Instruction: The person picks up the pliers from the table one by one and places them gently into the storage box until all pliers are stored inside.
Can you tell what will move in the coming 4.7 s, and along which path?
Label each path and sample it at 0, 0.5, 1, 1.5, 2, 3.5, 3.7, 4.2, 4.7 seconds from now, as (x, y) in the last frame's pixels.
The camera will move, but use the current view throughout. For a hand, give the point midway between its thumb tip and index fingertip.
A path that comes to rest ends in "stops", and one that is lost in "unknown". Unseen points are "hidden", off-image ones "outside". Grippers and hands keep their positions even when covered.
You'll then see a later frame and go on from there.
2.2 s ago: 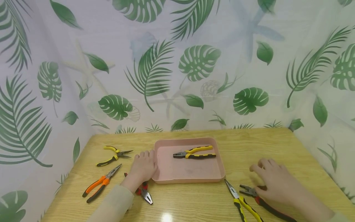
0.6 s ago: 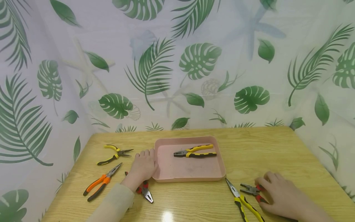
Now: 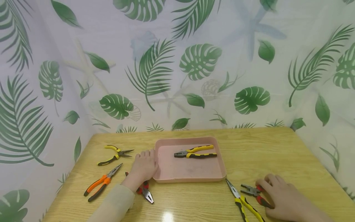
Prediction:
red and black combination pliers: (260, 194) (259, 194) (259, 194) (259, 190) (254, 185) (245, 177) (242, 175) (236, 172) (233, 171)
right hand: (258, 189) (260, 190) (260, 190) (259, 185) (255, 180) (245, 173) (242, 171) (237, 168) (234, 166)

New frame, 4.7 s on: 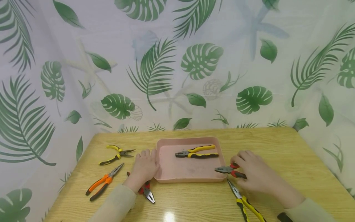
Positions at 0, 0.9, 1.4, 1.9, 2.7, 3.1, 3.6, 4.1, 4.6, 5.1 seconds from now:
red and black combination pliers: (234, 171) (226, 166) (221, 165) (215, 165) (209, 166) (206, 167) (203, 168) (200, 170) (198, 171) (198, 173)
right hand: (235, 166) (228, 162) (222, 161) (217, 161) (211, 162) (209, 162) (207, 163) (205, 164) stops

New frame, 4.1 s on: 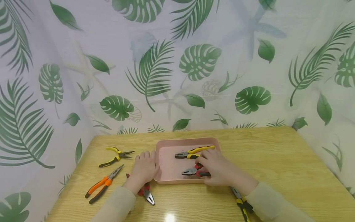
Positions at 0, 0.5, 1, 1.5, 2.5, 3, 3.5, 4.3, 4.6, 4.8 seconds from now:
right hand: (204, 165) (202, 165) (202, 165) (203, 165) (207, 164) (211, 165) (216, 164) (223, 163) (227, 163) (230, 164)

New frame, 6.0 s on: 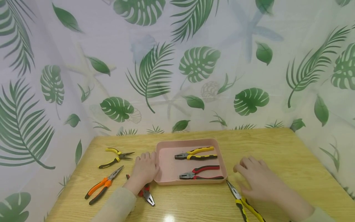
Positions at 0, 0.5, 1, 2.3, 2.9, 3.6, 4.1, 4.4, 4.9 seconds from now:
right hand: (236, 172) (239, 179) (242, 186) (242, 198) (239, 201) (239, 202) (250, 200) (251, 196) (250, 194)

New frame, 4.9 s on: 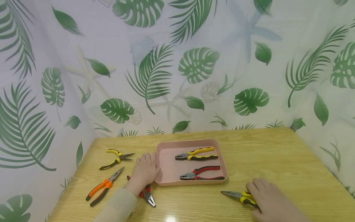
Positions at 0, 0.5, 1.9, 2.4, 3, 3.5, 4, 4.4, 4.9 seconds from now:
yellow and black long-nose pliers: (246, 199) (243, 194) (234, 181) (229, 174) (224, 170) (220, 167) (216, 165) (213, 164) (209, 163)
right hand: (251, 195) (248, 190) (240, 177) (235, 171) (231, 167) (224, 163) (223, 161) (221, 160) (218, 159)

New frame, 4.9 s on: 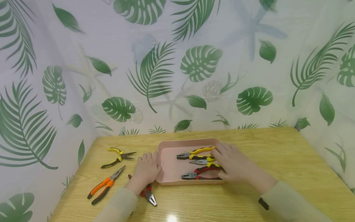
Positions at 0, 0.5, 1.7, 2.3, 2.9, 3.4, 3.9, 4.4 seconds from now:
yellow and black long-nose pliers: (211, 163) (207, 162) (201, 162) stops
right hand: (220, 159) (216, 157) (210, 157) (207, 155) (209, 154) (211, 153) (213, 152) (215, 151)

